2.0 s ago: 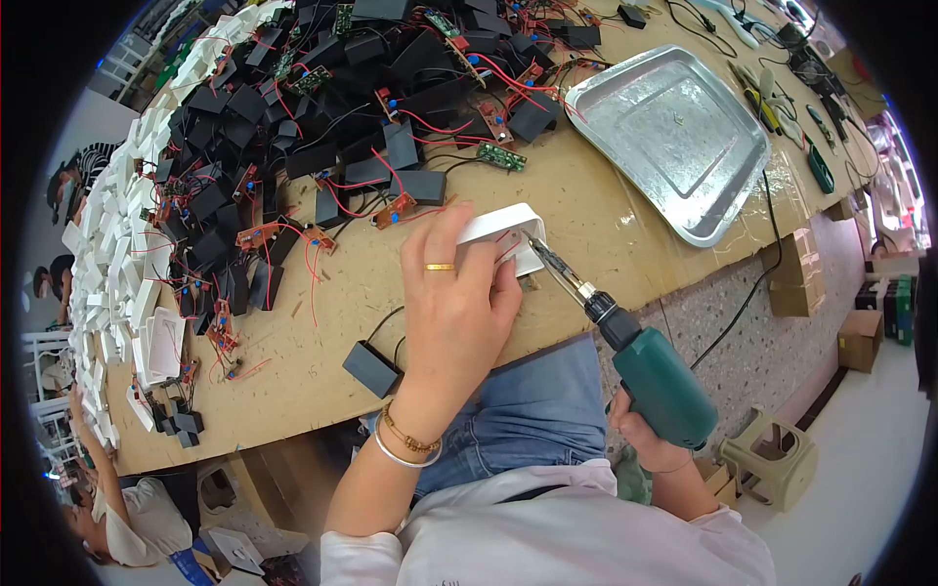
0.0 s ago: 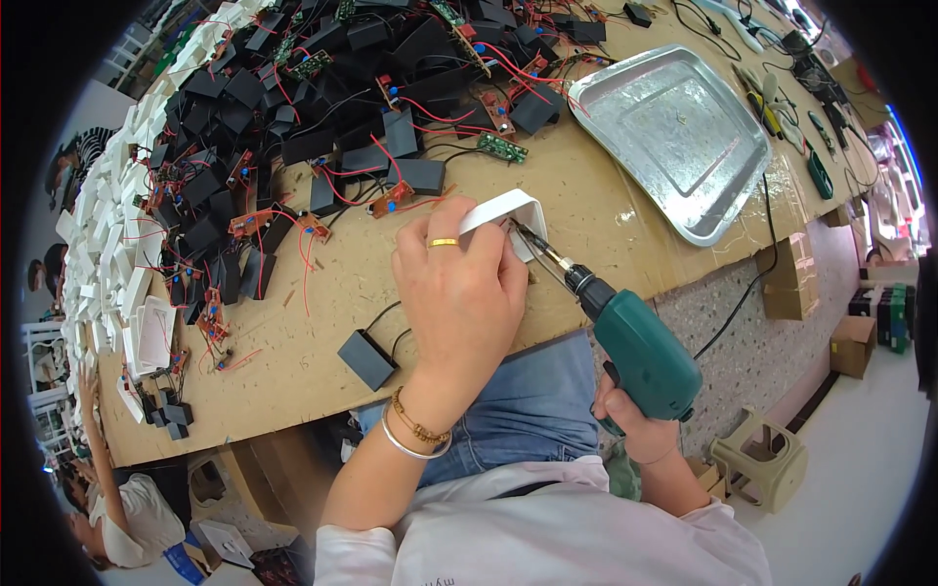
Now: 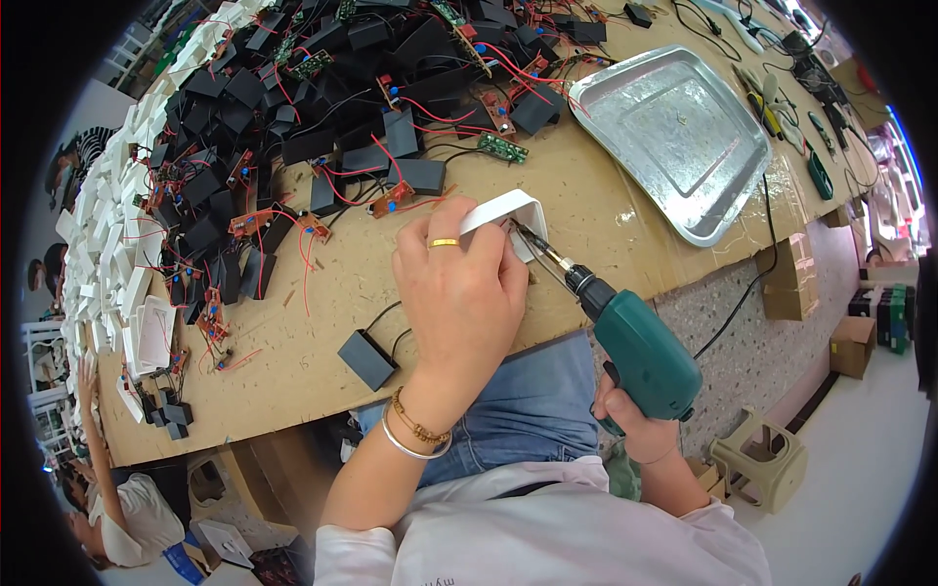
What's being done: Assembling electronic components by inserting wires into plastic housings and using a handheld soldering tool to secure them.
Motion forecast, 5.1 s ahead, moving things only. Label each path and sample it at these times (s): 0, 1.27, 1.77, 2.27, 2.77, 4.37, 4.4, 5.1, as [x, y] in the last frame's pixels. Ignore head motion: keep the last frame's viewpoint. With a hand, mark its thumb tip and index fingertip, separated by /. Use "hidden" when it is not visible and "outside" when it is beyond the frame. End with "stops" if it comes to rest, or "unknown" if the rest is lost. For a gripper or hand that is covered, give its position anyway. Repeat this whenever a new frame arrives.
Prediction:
green soldering gun: [642, 349] [650, 343] [657, 350] [760, 249] [685, 151] stops
white plastic housing: [507, 223] hidden [509, 222] [510, 222] [505, 227] [129, 392] stops
bunch of white housings with wired black modules: [152, 349] [152, 349] [152, 349] [152, 349] [152, 349] [152, 349] [151, 347] [133, 385]
right hand: [600, 394]/[605, 384] [613, 396]/[614, 360] [619, 400]/[618, 364] [719, 285]/[738, 264] [680, 204]/[705, 170] [583, 207]/[593, 177] [582, 206]/[592, 175] [582, 195]/[595, 167]

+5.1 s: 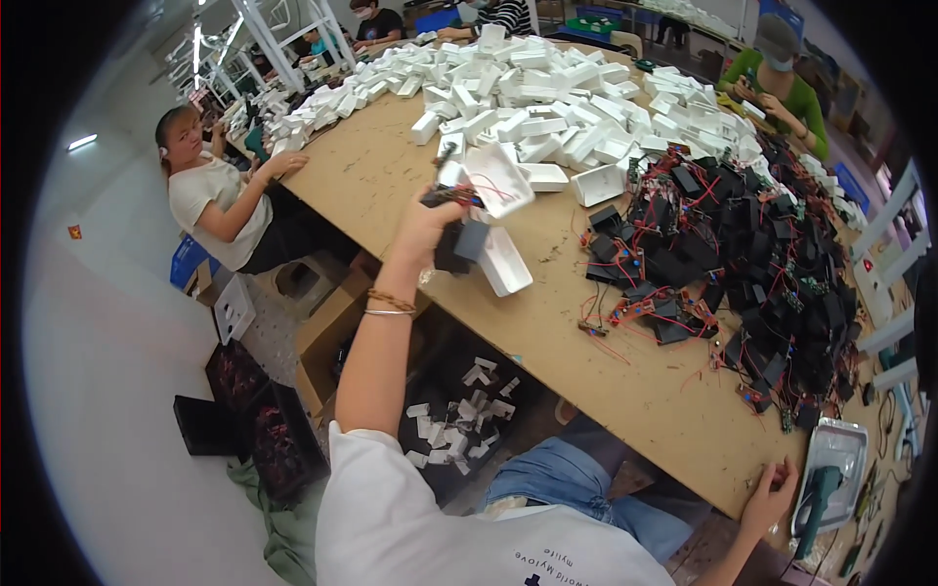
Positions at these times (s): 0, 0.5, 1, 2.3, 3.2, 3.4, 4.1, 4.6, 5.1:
white plastic housing: [432, 198] [432, 198] [432, 198] [414, 421] hidden hidden hidden hidden hidden
black module with wired circuit board: [681, 446] [681, 446] [681, 446] [394, 431] hidden hidden hidden hidden hidden
bunch of white housings with wired black modules: [481, 217] [354, 297] [463, 422] hidden hidden hidden hidden hidden hidden
white plastic housing: hidden hidden hidden hidden hidden [544, 135] [695, 347] [697, 387] [740, 404]
black module with wired circuit board: hidden hidden hidden hidden hidden hidden [762, 363] [838, 313] [810, 444]
left hand: [462, 208]/[455, 187] [316, 314]/[323, 288] [458, 436]/[449, 428] [404, 408]/[406, 399] [545, 144]/[515, 113] [560, 144]/[535, 126] [692, 339]/[708, 333] [709, 387]/[714, 376] [755, 407]/[757, 364]
right hand: [774, 466]/[788, 459] [773, 470]/[787, 462] [784, 468]/[795, 460] [785, 467]/[795, 462] [767, 473]/[772, 471] [764, 479]/[770, 476] [760, 378]/[780, 363] [854, 353]/[847, 354] [836, 470]/[833, 462]

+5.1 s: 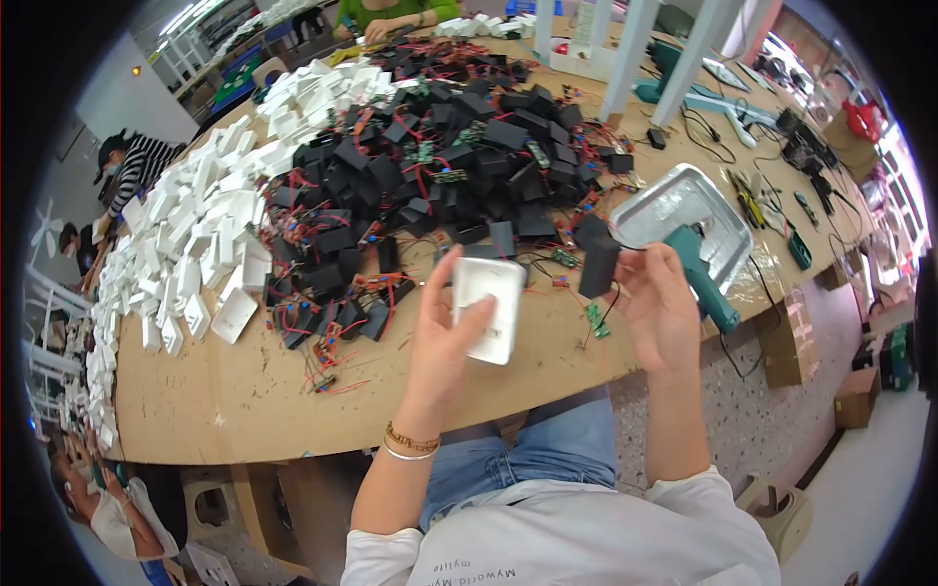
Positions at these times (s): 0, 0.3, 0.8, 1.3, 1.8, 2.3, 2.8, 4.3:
white plastic housing: [487, 308] [502, 328] [484, 347] [493, 317] stops
black module with wired circuit board: [598, 265] [626, 280] [586, 271] [588, 269] [556, 384] [391, 437] hidden [339, 401]
left hand: [490, 304]/[467, 261] [510, 322]/[484, 294] [467, 348]/[456, 323] [510, 362]/[516, 330] [569, 476]/[576, 449] [335, 458]/[372, 417] [429, 383]/[431, 374] [239, 323]/[258, 315]
right hand: [662, 252]/[649, 250] [683, 266]/[669, 266] [661, 273]/[629, 269] [655, 274]/[639, 280] [600, 334]/[587, 352] [514, 377]/[519, 370] [466, 139]/[463, 112] [454, 147]/[464, 161]

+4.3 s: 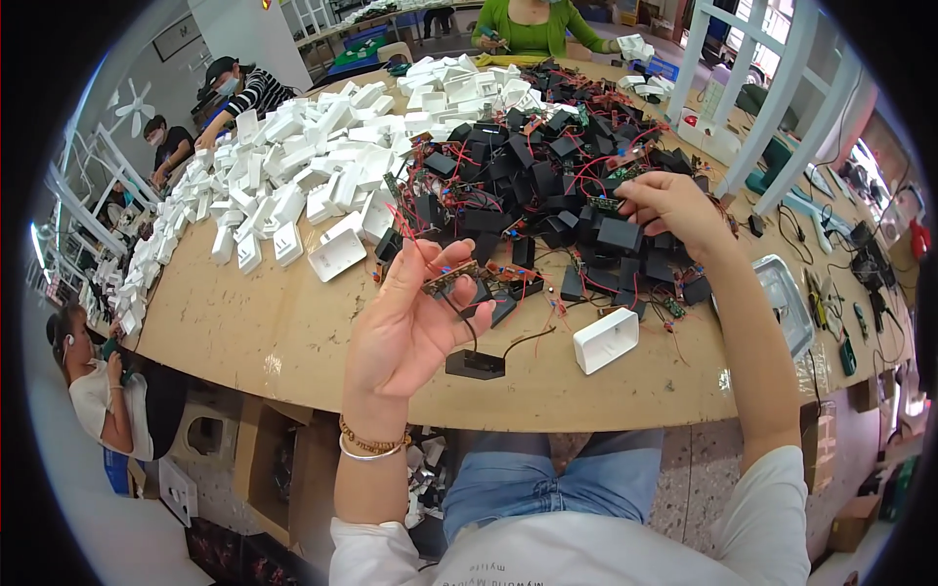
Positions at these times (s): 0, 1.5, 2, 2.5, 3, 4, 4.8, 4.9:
black module with wired circuit board: [475, 365] [779, 367] [815, 293] [785, 231] [755, 238] [707, 78] [730, 103] [733, 107]
left hand: [398, 251]/[429, 250] [583, 349]/[586, 343] [512, 377]/[513, 378] [526, 393]/[524, 395] [541, 397]/[538, 400] [554, 402]/[551, 395] stops
right hand: [623, 182]/[623, 197] [810, 315]/[806, 316] [843, 278]/[840, 282] [801, 217]/[800, 219] [752, 216]/[756, 219] [711, 64]/[715, 69] [708, 38]/[716, 46] [711, 44]/[719, 50]

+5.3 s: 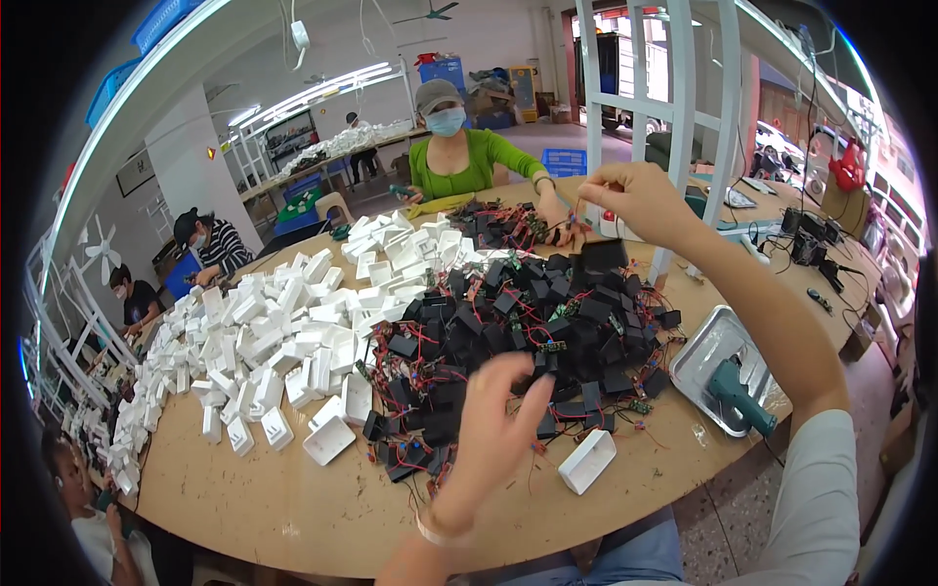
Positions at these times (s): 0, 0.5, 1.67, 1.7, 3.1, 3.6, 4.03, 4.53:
black module with wired circuit board: [604, 255] [640, 300] [657, 302] [656, 305] [655, 402] [704, 273] [696, 303] [696, 303]
black module with black wires: hidden hidden hidden hidden hidden [710, 263] [680, 279] [680, 279]
black module with red-wired circuit board: hidden [496, 382] [496, 389] [497, 389] [594, 441] hidden hidden hidden
left hand: [548, 396]/[525, 371] [489, 300]/[511, 320] [454, 316]/[490, 309] [454, 317]/[491, 309] [606, 385]/[614, 386] [565, 418]/[576, 408] [543, 428]/[552, 426] [526, 452]/[539, 448]
right hand: [581, 194]/[584, 196] [601, 219]/[604, 203] [654, 238]/[649, 228] [655, 238]/[650, 228] [631, 356]/[618, 342] [700, 233]/[699, 231] [629, 295]/[630, 290] [589, 314]/[589, 301]

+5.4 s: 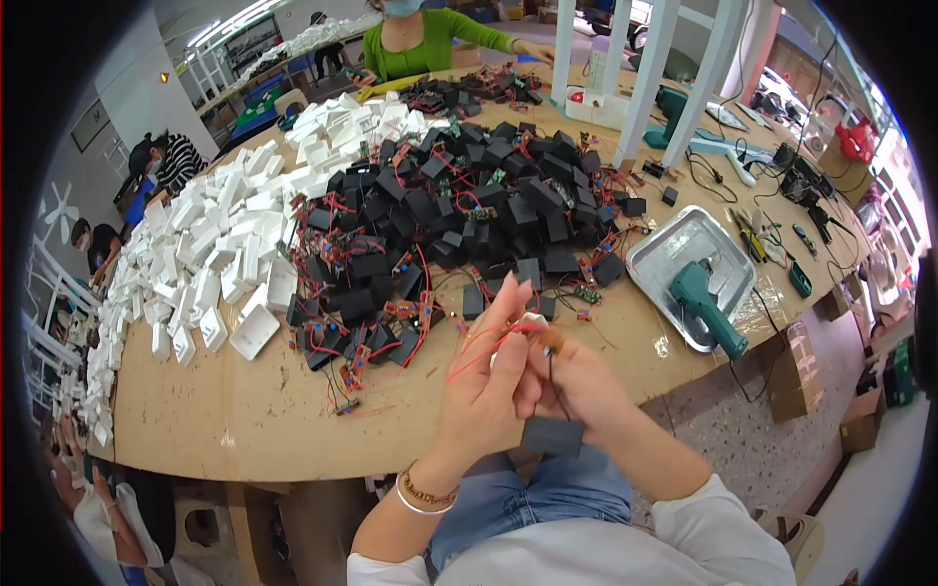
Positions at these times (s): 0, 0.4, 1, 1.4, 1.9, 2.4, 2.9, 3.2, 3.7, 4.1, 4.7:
green soldering gun: [693, 292] [693, 292] [693, 292] [693, 292] [693, 292] [693, 292] [693, 292] [693, 292] [692, 288] [699, 285] [682, 437]
white plastic housing: [531, 322] [531, 322] [531, 322] [531, 322] [511, 358] [509, 305] [528, 341] [528, 343] [536, 342] [544, 344] [551, 341]
black module with red-wired circuit board: [553, 435] [543, 425] hidden hidden [405, 474] [426, 468] [442, 462] [441, 455] [477, 456] [455, 434] [462, 436]
left hand: [510, 345]/[527, 308] [549, 379]/[566, 381] [581, 379]/[590, 377] [528, 392]/[533, 401] [393, 350]/[410, 342] [421, 371]/[437, 368] [518, 378]/[518, 378] [529, 366]/[525, 367] [535, 353]/[530, 349] [542, 358]/[535, 353] [544, 362]/[539, 362]
right hand: [534, 338]/[508, 346] [585, 378]/[579, 333] [596, 346]/[581, 346] [575, 302]/[572, 271] [547, 330]/[534, 310] [544, 307]/[532, 286] [548, 337]/[541, 322] [601, 332]/[594, 291] [701, 317]/[721, 296] [701, 322]/[720, 295] [646, 468]/[649, 442]

